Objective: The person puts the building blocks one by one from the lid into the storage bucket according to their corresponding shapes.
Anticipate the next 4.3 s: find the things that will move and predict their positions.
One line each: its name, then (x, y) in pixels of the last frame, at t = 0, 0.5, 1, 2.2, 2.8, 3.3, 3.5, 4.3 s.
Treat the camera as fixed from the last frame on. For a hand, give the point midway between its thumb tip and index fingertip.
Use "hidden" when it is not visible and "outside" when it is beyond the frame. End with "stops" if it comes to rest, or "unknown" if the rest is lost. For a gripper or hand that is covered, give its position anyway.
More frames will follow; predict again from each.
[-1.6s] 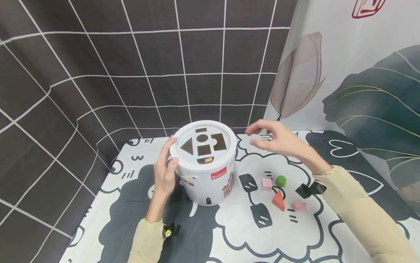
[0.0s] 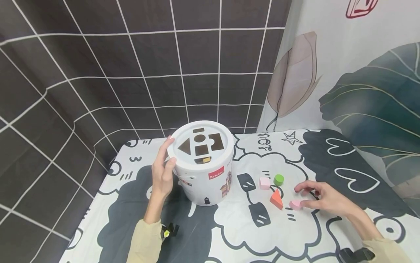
pink semicircle block: (296, 205) (297, 204) (297, 205) (295, 190) (289, 175) (281, 165) (277, 161) (256, 148)
right hand: (302, 198) (302, 204) (302, 205) (302, 189) (294, 175) (287, 166) (283, 162) (262, 148)

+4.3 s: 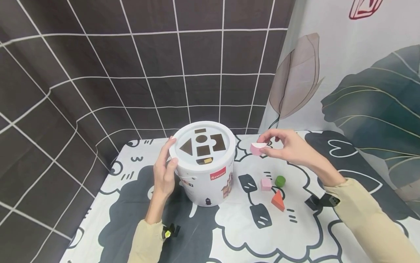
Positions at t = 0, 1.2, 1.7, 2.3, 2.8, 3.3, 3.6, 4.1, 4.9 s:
pink semicircle block: (259, 149) (214, 150) (205, 156) (203, 159) hidden hidden hidden hidden hidden
right hand: (264, 149) (219, 150) (209, 157) (207, 158) (238, 144) (279, 160) (290, 168) (293, 177) (287, 180)

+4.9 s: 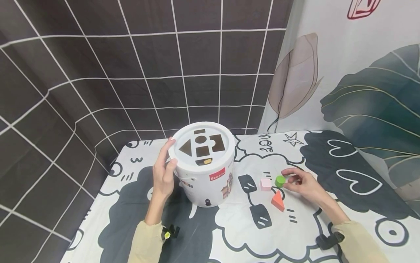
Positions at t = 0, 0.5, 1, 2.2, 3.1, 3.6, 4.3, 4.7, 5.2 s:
green cylinder block: (280, 181) (280, 181) (280, 179) (272, 156) (245, 133) (223, 131) (201, 134) (201, 137) hidden
right hand: (287, 180) (285, 181) (284, 179) (277, 156) (249, 132) (228, 129) (205, 132) (204, 135) (231, 131)

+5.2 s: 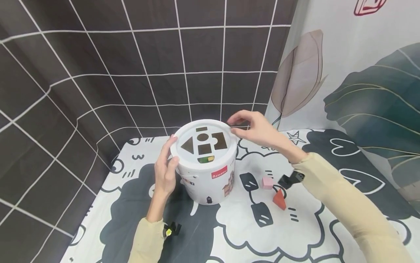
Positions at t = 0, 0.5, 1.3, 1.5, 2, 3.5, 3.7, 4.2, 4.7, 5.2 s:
orange triangular block: (280, 199) (280, 199) (280, 199) (280, 200) (280, 200) (277, 165) (274, 159) (263, 147) (246, 139) (218, 136)
right hand: (234, 129) (277, 171) (284, 197) (284, 199) (285, 200) (284, 164) (281, 158) (271, 145) (253, 137) (224, 134)

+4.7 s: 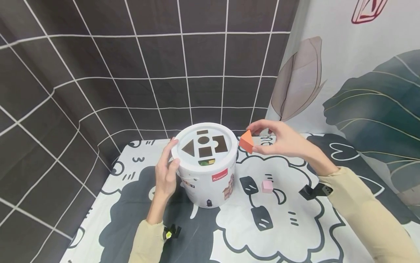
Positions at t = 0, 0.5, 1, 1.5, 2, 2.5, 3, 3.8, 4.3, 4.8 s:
orange triangular block: (247, 142) (218, 138) (199, 141) (189, 145) hidden hidden hidden hidden hidden hidden
right hand: (254, 140) (224, 137) (206, 139) (195, 144) (219, 133) (264, 155) (274, 175) (273, 187) stops

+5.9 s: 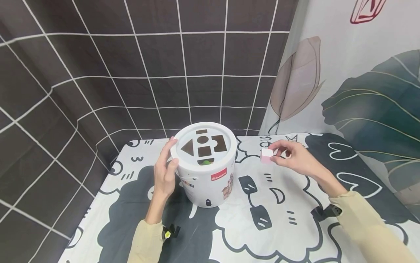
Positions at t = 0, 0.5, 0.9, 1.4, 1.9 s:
light pink cube block: (266, 156) (257, 143) (241, 140) (214, 143) (205, 147)
right hand: (274, 155) (265, 143) (248, 139) (223, 141) (212, 145)

